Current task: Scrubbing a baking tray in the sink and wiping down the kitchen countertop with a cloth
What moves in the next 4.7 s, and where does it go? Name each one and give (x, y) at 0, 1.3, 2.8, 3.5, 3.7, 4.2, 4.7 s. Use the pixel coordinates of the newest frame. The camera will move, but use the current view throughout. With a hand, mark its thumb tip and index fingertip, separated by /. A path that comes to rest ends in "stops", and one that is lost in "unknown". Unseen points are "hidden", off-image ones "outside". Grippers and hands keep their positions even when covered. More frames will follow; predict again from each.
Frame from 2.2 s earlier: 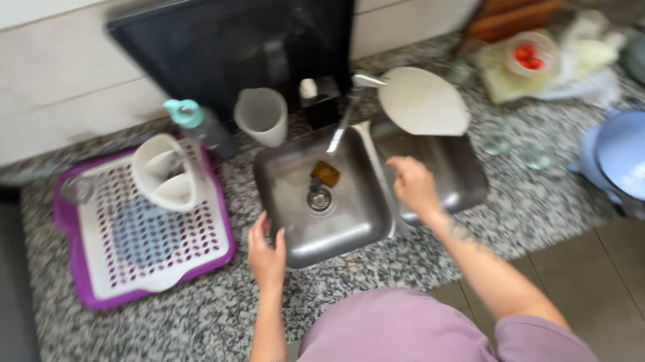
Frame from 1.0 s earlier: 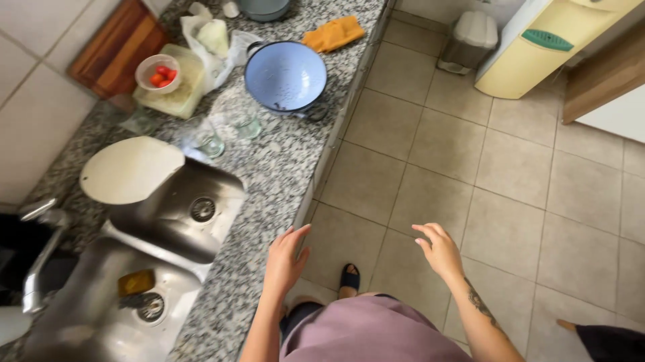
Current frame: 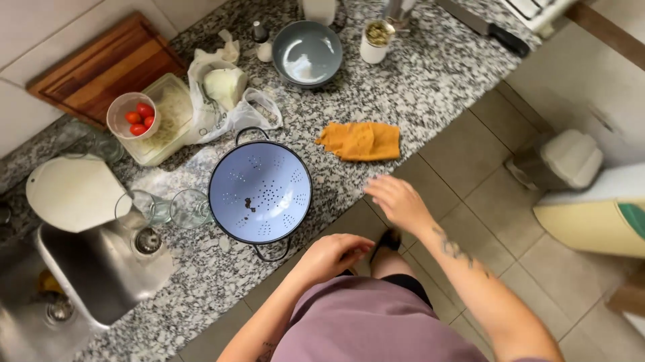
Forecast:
orange cloth: (361, 141) (442, 71) (352, 79) (418, 19) (431, 34) (409, 45) (361, 6)
steel thermos with black top: (399, 10) (399, 10) outside outside outside outside outside
left hand: (361, 255)/(371, 245) (421, 106)/(416, 90) outside outside outside outside outside
right hand: (373, 198)/(365, 188) (433, 77)/(431, 59) (371, 80)/(366, 82) (412, 16)/outside (427, 31)/(422, 16) (408, 41)/(396, 28) outside

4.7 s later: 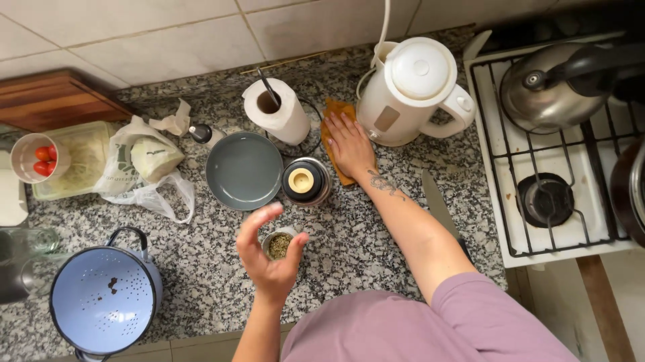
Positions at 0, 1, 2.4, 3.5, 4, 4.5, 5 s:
orange cloth: (340, 136) (379, 253) (462, 141) (363, 288) (494, 261) (468, 297) (381, 306)
black-handled kitchen knife: (443, 213) (441, 232) (396, 288) outside (427, 293) (433, 218) (427, 235)
left hand: (308, 234)/(268, 211) (477, 272)/(479, 273) (413, 311)/(418, 309) outside (436, 323)/(444, 323) (445, 246)/(454, 246) (328, 324)/(327, 308)
right hand: (329, 139)/(326, 118) (366, 258)/(367, 237) (458, 134)/(473, 113) (345, 294)/(343, 269) (479, 256)/(495, 238) (456, 310)/(458, 291) (374, 324)/(364, 307)

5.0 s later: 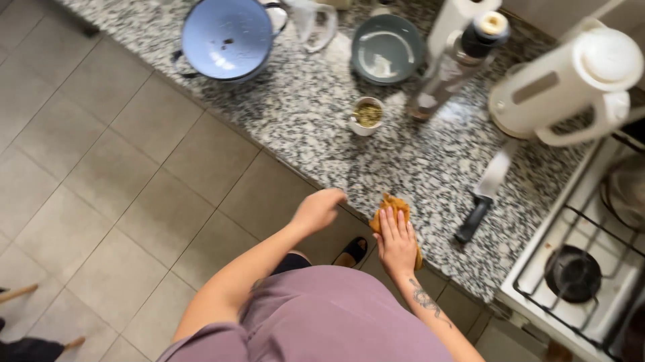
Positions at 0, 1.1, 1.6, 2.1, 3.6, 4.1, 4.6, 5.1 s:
orange cloth: (393, 223) (231, 113) (134, 33) outside outside outside outside outside
right hand: (374, 234)/(381, 212) (216, 122)/(210, 102) (111, 35)/(123, 15) outside outside outside outside outside

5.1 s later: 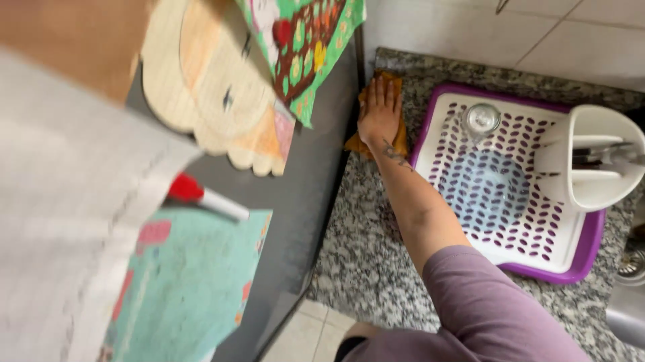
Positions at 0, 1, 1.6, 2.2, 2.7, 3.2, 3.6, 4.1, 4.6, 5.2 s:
orange cloth: (380, 116) outside outside (629, 255) (639, 226) (602, 290) outside outside outside outside
left hand: (314, 331)/(314, 327) outside outside outside/(395, 359) (390, 358)/(388, 352) (392, 346)/(390, 341) outside outside outside outside
right hand: (362, 100)/(372, 79) outside/(588, 339) outside (605, 233)/(608, 207) (622, 203)/(629, 179) (616, 267)/(633, 259) outside outside outside outside

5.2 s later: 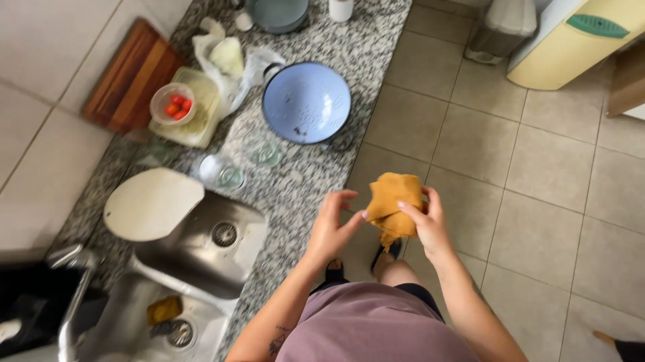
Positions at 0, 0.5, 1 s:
orange cloth: (394, 205) (469, 95) (450, 15)
left hand: (369, 214)/(356, 196) (468, 94)/(452, 93) (425, 37)/(407, 30)
right hand: (399, 200)/(417, 185) (483, 94)/(492, 73) (455, 16)/(454, 10)

